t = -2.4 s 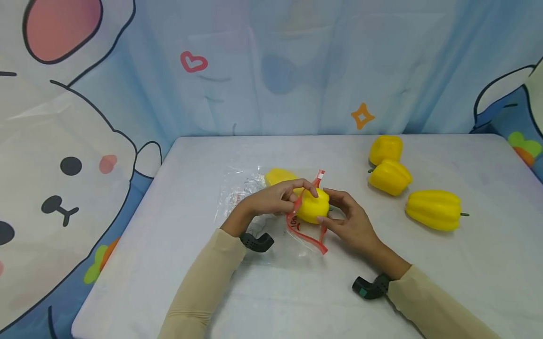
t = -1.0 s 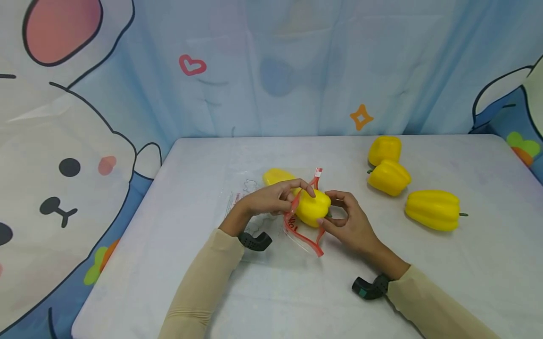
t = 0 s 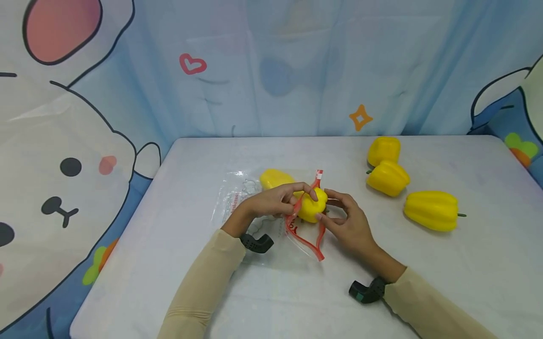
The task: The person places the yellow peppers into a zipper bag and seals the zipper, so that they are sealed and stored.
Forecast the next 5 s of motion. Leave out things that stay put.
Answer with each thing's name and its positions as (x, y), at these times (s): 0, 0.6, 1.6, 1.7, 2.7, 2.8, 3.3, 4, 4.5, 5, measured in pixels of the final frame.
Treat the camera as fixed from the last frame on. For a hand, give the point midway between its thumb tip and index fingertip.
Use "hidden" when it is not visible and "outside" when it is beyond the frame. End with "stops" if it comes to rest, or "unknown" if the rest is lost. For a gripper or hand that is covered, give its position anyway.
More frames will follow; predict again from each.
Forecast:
yellow bell pepper: (277, 183) (277, 183) (277, 183) (277, 183) (277, 183) (277, 183) (270, 185) (267, 185) stops

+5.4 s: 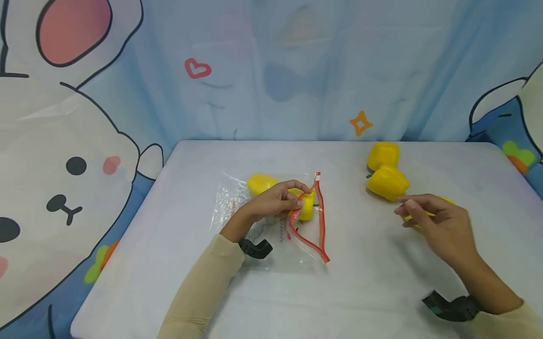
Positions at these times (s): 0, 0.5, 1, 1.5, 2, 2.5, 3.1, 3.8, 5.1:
yellow bell pepper: (428, 214) (428, 214) (429, 215) (429, 215) (429, 215) (430, 215) (433, 213) (421, 209) (335, 207)
right hand: (413, 200) (467, 196) (456, 202) (453, 205) (452, 205) (453, 205) (457, 204) (445, 201) (358, 197)

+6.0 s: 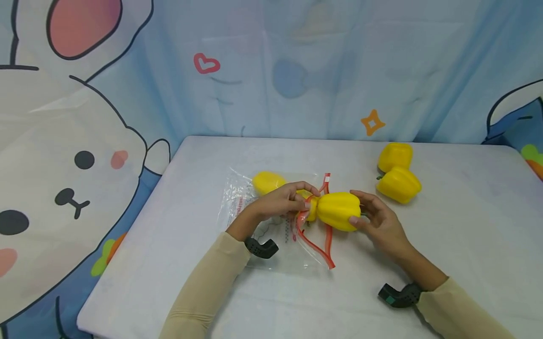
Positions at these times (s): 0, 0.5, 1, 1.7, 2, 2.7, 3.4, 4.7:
yellow bell pepper: (304, 203) (301, 202) (300, 201) (299, 200) (299, 200) (295, 197) stops
yellow bell pepper: (339, 211) (335, 212) (333, 212) (330, 214) (330, 214) (328, 213) stops
yellow bell pepper: (270, 185) (267, 184) (264, 185) (263, 184) (263, 184) (260, 185) (259, 186) (256, 191)
left hand: (328, 200) (328, 201) (328, 202) (328, 202) (328, 202) (329, 202) (331, 202) (338, 210)
right hand: (363, 203) (358, 205) (356, 206) (356, 207) (358, 209) (356, 209) (353, 213) (352, 215)

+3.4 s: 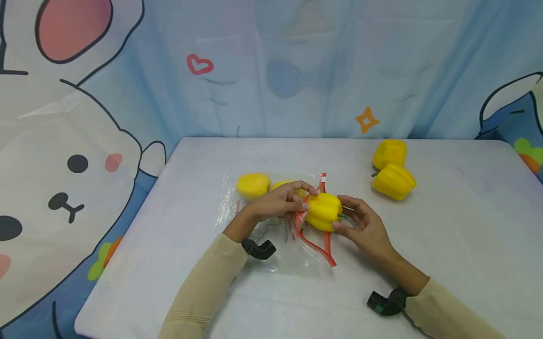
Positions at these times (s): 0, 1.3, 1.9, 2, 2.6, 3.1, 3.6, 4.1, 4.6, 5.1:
yellow bell pepper: (254, 186) (251, 191) (251, 191) (250, 191) (248, 192) stops
left hand: (326, 200) (333, 208) (334, 209) stops

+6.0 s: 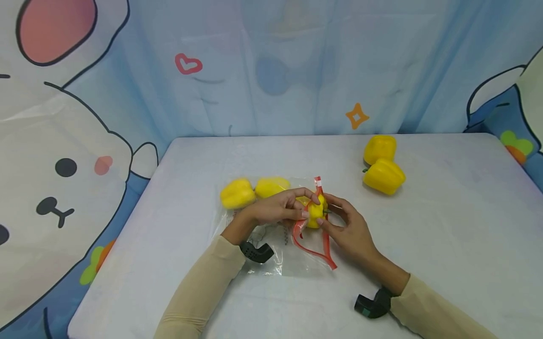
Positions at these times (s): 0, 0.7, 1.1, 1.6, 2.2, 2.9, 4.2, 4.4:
right hand: (333, 207) (370, 184) (410, 170) (404, 174) stops

